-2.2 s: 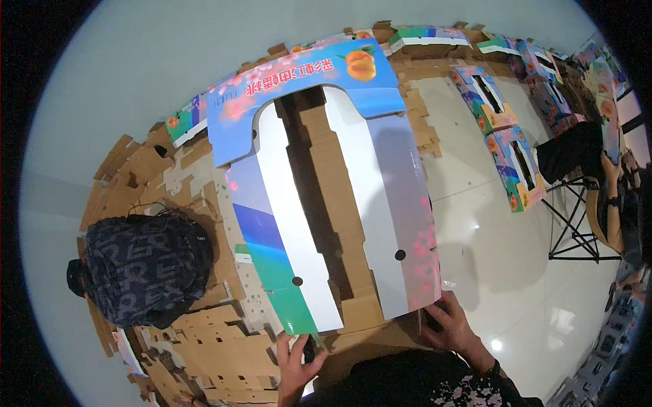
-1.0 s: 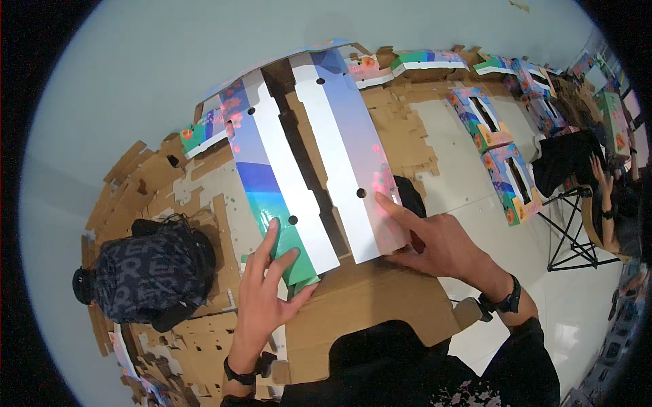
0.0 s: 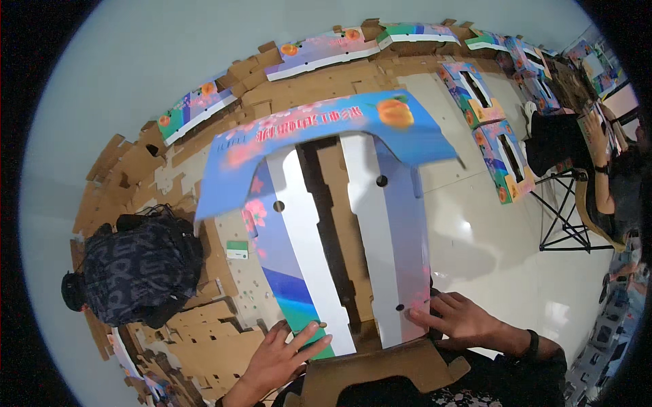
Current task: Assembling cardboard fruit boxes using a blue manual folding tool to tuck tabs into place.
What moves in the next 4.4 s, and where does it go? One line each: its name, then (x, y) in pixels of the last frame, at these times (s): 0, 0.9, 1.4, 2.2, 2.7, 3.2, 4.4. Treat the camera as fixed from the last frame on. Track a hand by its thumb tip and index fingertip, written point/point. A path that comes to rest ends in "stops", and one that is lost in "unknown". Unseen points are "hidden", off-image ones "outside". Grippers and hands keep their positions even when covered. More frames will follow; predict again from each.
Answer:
colorful printed peach box: (338, 234) (334, 223) (330, 222) (329, 218) (331, 215) (336, 231) (327, 194)
left hand: (295, 360)/(325, 339) (297, 342)/(256, 315) (289, 338)/(280, 312) (294, 321)/(278, 297) (350, 325)/(344, 308) (340, 342)/(336, 319) (235, 224)/(222, 199)
right hand: (436, 337)/(410, 310) (432, 304)/(435, 275) (439, 296)/(432, 274) (432, 291)/(430, 277) (387, 320)/(377, 292) (492, 212)/(486, 179) (416, 180)/(425, 135)

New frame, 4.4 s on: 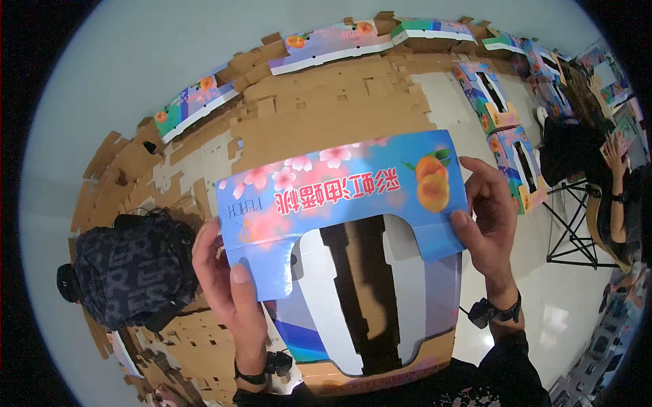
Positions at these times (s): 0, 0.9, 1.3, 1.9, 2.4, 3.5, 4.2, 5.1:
colorful printed peach box: (354, 259) (348, 261) (440, 169) (523, 189) (538, 179) (521, 165) stops
flat brown cardboard box blank: (326, 122) (326, 122) (326, 122) (326, 122) (326, 122) (352, 94) (273, 128) (262, 224)
left hand: (233, 264)/(216, 229) (235, 276)/(234, 233) (293, 251)/(276, 198) (344, 253)/(340, 238) (284, 245)/(280, 236) (283, 252)/(279, 239) (308, 261)/(307, 258) (268, 263)/(250, 225)
right hand: (449, 215)/(463, 160) (476, 252)/(501, 207) (442, 313)/(484, 244) (528, 215)/(536, 223) (543, 197)/(544, 188) (405, 191)/(414, 173) (428, 108)/(422, 114) (356, 352)/(375, 325)

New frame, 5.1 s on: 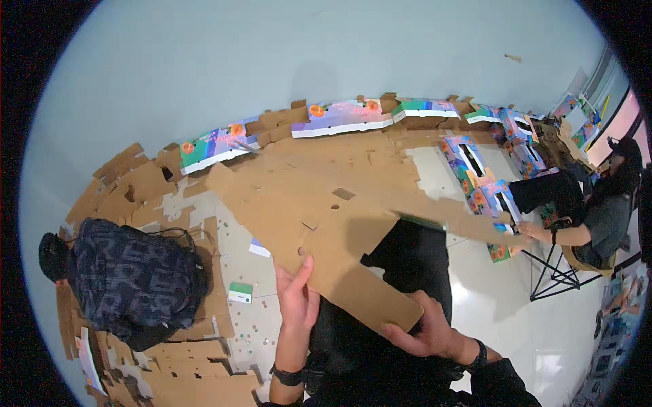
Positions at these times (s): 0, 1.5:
flat brown cardboard box blank: (331, 214) (347, 251)
left hand: (310, 262)/(292, 237) (265, 337)/(245, 314)
right hand: (383, 332)/(398, 307) (433, 328)/(449, 296)

